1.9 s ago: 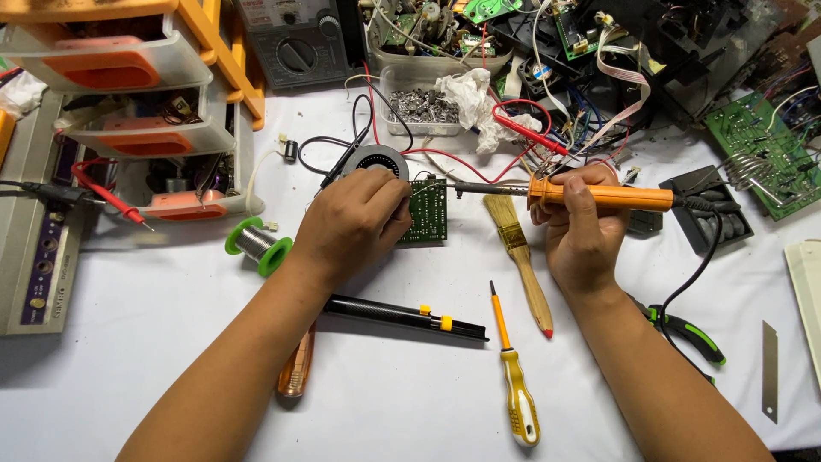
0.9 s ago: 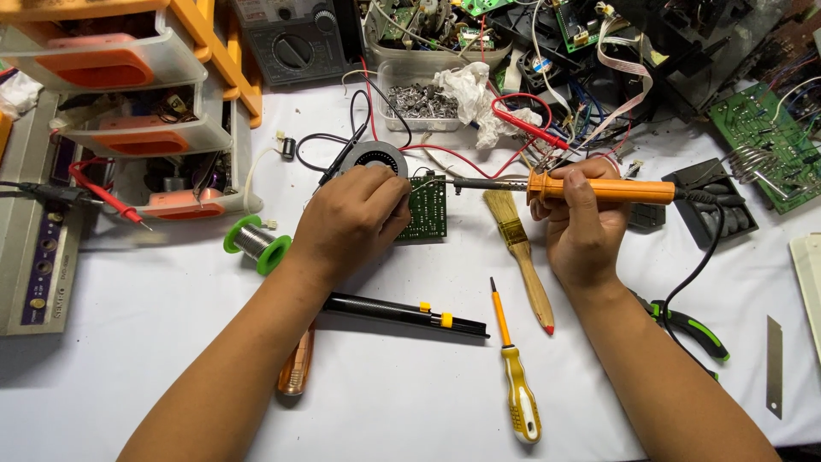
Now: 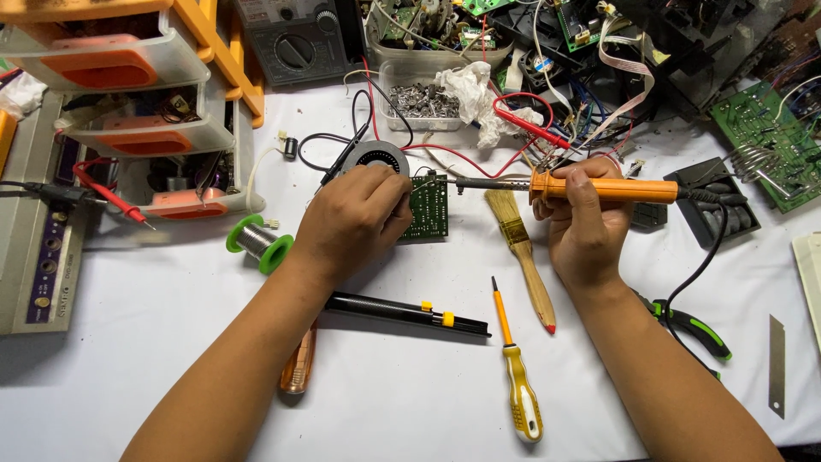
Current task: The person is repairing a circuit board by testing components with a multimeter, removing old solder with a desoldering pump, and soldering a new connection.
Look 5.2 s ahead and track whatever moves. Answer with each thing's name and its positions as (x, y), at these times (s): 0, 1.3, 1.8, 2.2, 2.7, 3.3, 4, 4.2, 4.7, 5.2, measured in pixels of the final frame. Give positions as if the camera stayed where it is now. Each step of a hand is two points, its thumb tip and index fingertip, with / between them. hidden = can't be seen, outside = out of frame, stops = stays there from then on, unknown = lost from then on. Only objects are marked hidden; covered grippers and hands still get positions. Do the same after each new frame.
right hand: (579, 172)/(565, 177) (579, 171)/(565, 176) (579, 172)/(564, 177) (602, 168)/(582, 174) (573, 175)/(556, 182) stops

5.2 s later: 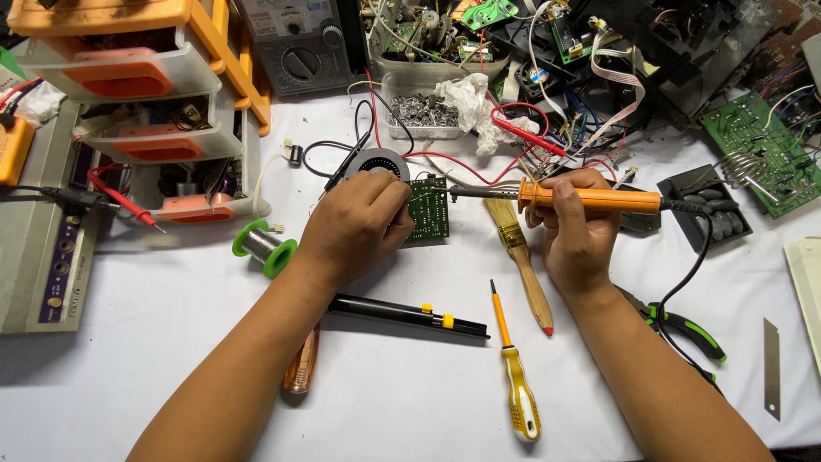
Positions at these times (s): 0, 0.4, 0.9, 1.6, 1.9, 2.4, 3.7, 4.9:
right hand: (565, 183)/(547, 186) (567, 182)/(549, 185) (567, 180)/(549, 183) (578, 184)/(564, 189) stops

